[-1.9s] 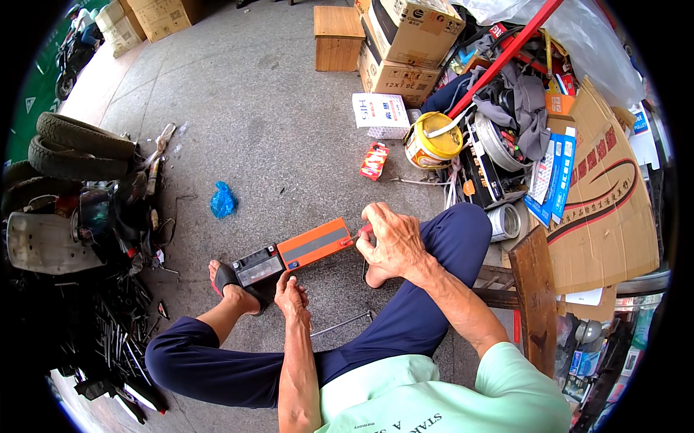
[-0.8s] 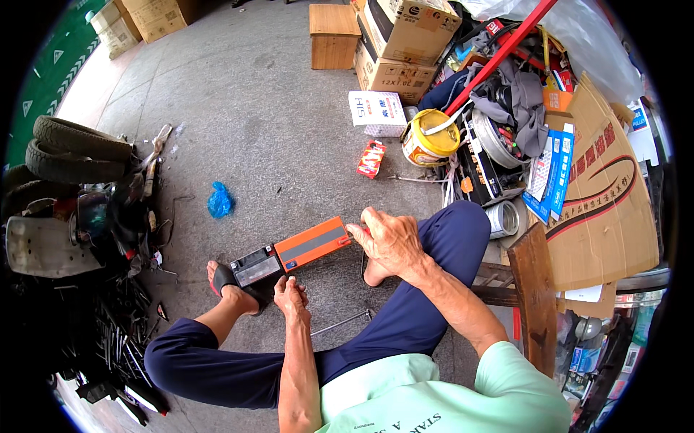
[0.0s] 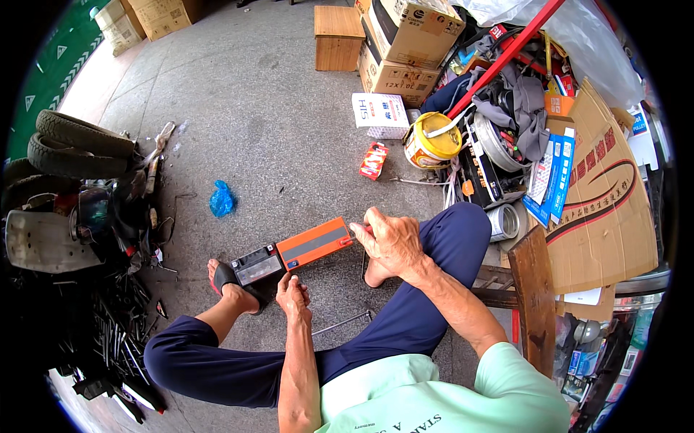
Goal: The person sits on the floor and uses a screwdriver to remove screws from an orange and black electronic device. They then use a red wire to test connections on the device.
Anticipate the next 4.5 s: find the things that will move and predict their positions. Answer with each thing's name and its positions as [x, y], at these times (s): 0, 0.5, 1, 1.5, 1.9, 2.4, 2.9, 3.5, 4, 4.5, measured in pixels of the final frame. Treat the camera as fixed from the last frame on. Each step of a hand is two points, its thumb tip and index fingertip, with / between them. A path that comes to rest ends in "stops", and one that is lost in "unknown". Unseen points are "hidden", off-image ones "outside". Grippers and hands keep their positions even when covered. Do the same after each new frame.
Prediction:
red-handled screwdriver: [364, 231] [365, 231] [365, 233] [367, 228] [366, 227] [363, 232] [362, 230] [360, 232] [355, 235] [350, 237]
red wire with terminals: hidden hidden [315, 322] [332, 299] [330, 310] stops
left hand: [295, 276]/[290, 272] [294, 276]/[292, 274] [287, 271]/[307, 278] [292, 265]/[318, 265] [274, 272]/[313, 275] [278, 273]/[311, 275] stops
right hand: [364, 232]/[373, 223] [361, 228]/[373, 219] [360, 228]/[374, 217] [362, 228]/[374, 216] [361, 231]/[371, 217] [358, 234]/[369, 223] [359, 232]/[368, 218] [354, 231]/[363, 218] [355, 240]/[360, 223] [353, 241]/[355, 228]

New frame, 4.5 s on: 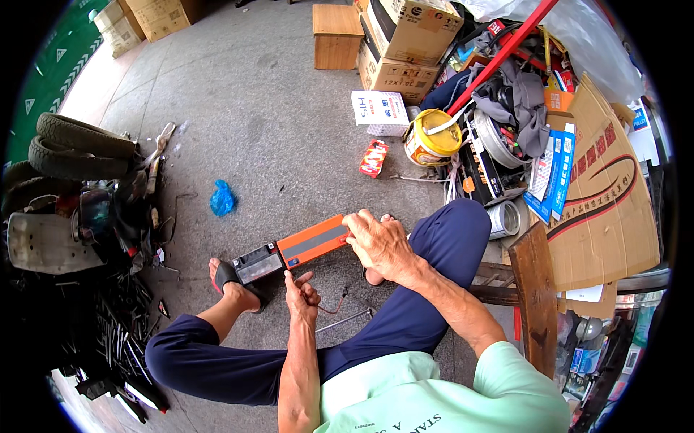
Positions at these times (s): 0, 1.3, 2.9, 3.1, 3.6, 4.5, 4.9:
red-handled screwdriver: [349, 235] [348, 235] [350, 235] [348, 235] [352, 250] [337, 272] [349, 266]
red wire with terminals: [330, 311] [329, 311] [329, 313] [329, 314] [324, 312] [318, 294] [295, 287]
left hand: [283, 272]/[311, 274] [285, 271]/[310, 274] [285, 273]/[310, 276] [288, 273]/[311, 276] [287, 269]/[311, 274] [306, 276]/[317, 273] [289, 279]/[292, 279]
right hand: [353, 239]/[354, 225] [354, 241]/[355, 229] [346, 211]/[352, 234] [345, 215]/[359, 239] [361, 224]/[368, 250] [317, 270]/[317, 272] [328, 255]/[324, 261]

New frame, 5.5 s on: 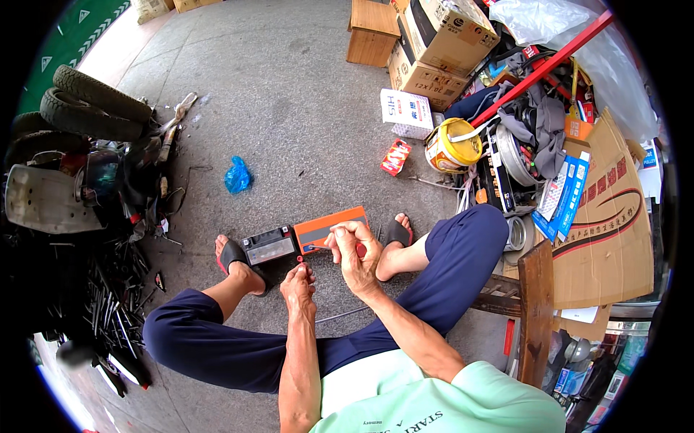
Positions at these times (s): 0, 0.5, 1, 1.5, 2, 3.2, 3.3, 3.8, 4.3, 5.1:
red-handled screwdriver: [354, 248] [333, 243] [315, 245] hidden hidden [303, 244] stops
red wire with terminals: [305, 270] [307, 268] [312, 265] [315, 267] [318, 270] [315, 286] [315, 287] [316, 275] [326, 266] [329, 271]
left hand: [302, 265]/[305, 264] [304, 264]/[306, 262] [309, 262]/[312, 261] [314, 257]/[315, 249] [308, 261]/[311, 256] [306, 263]/[309, 264] [307, 263]/[310, 264] [312, 267]/[314, 264] [323, 265]/[327, 267] [325, 266]/[329, 268]
right hand: [339, 231]/[333, 232] [312, 233]/[325, 220] [313, 247]/[324, 239] [309, 257]/[315, 247] [309, 255]/[304, 247] [316, 259]/[312, 242] [319, 260]/[313, 242] [312, 252]/[321, 239] [317, 253]/[319, 241] [313, 253]/[312, 239]

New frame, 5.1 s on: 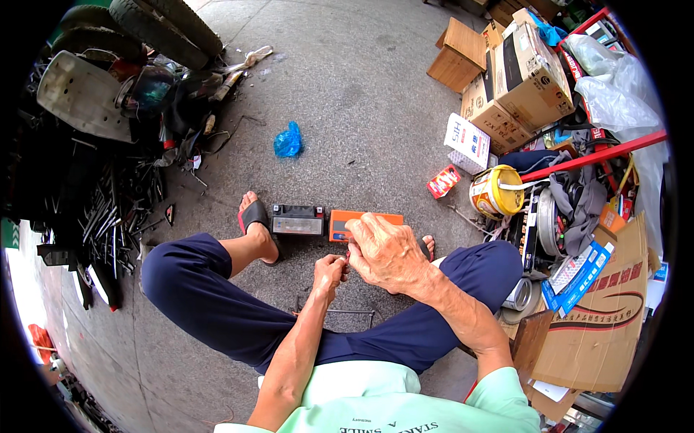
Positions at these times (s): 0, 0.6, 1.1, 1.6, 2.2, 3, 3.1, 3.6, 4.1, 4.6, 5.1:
red wire with terminals: [346, 265] [347, 260] [347, 259] [307, 286] [303, 289] [305, 266] stops
left hand: [344, 259]/[347, 262] [345, 259]/[348, 261] [344, 260]/[347, 262] [348, 251]/[340, 255] [364, 267]/[346, 274] [342, 240]/[339, 235] stops
right hand: [352, 244]/[357, 231] [358, 243]/[363, 229] [360, 244]/[364, 229] [362, 243]/[367, 229] [356, 240]/[361, 227] [357, 245]/[364, 231] [359, 245]/[364, 233] [369, 245]/[373, 233] [361, 261]/[357, 247] [356, 253]/[357, 240] [354, 251]/[360, 234]

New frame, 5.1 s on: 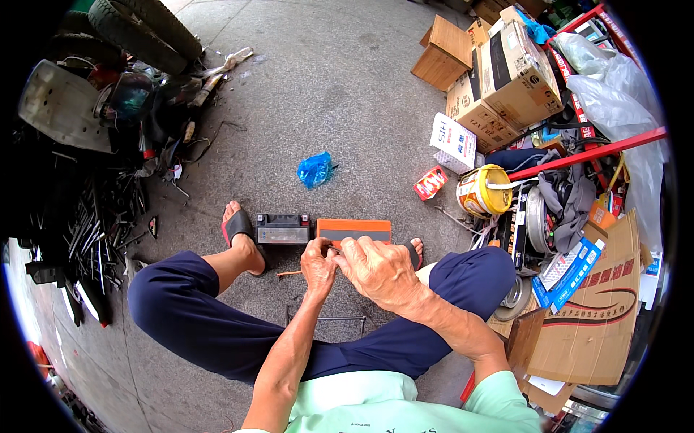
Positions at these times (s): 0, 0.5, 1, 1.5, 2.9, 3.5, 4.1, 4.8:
red-handled screwdriver: [335, 253] [386, 238] [387, 267] [389, 247] [376, 259] [355, 260] [349, 254] [343, 254]
red wire with terminals: [292, 274] [334, 268] [334, 295] [329, 288] [310, 300] stops
left hand: [332, 248]/[328, 244] [332, 251]/[327, 246] [312, 273]/[318, 263] [336, 272]/[333, 264] [358, 283]/[338, 253] [356, 280]/[331, 251] stops
right hand: [343, 264]/[348, 247] [405, 235]/[410, 226] [435, 254]/[429, 258] [424, 251]/[421, 253] [396, 264]/[403, 259] [368, 273]/[365, 260] [349, 255]/[364, 251] [352, 257]/[360, 248]

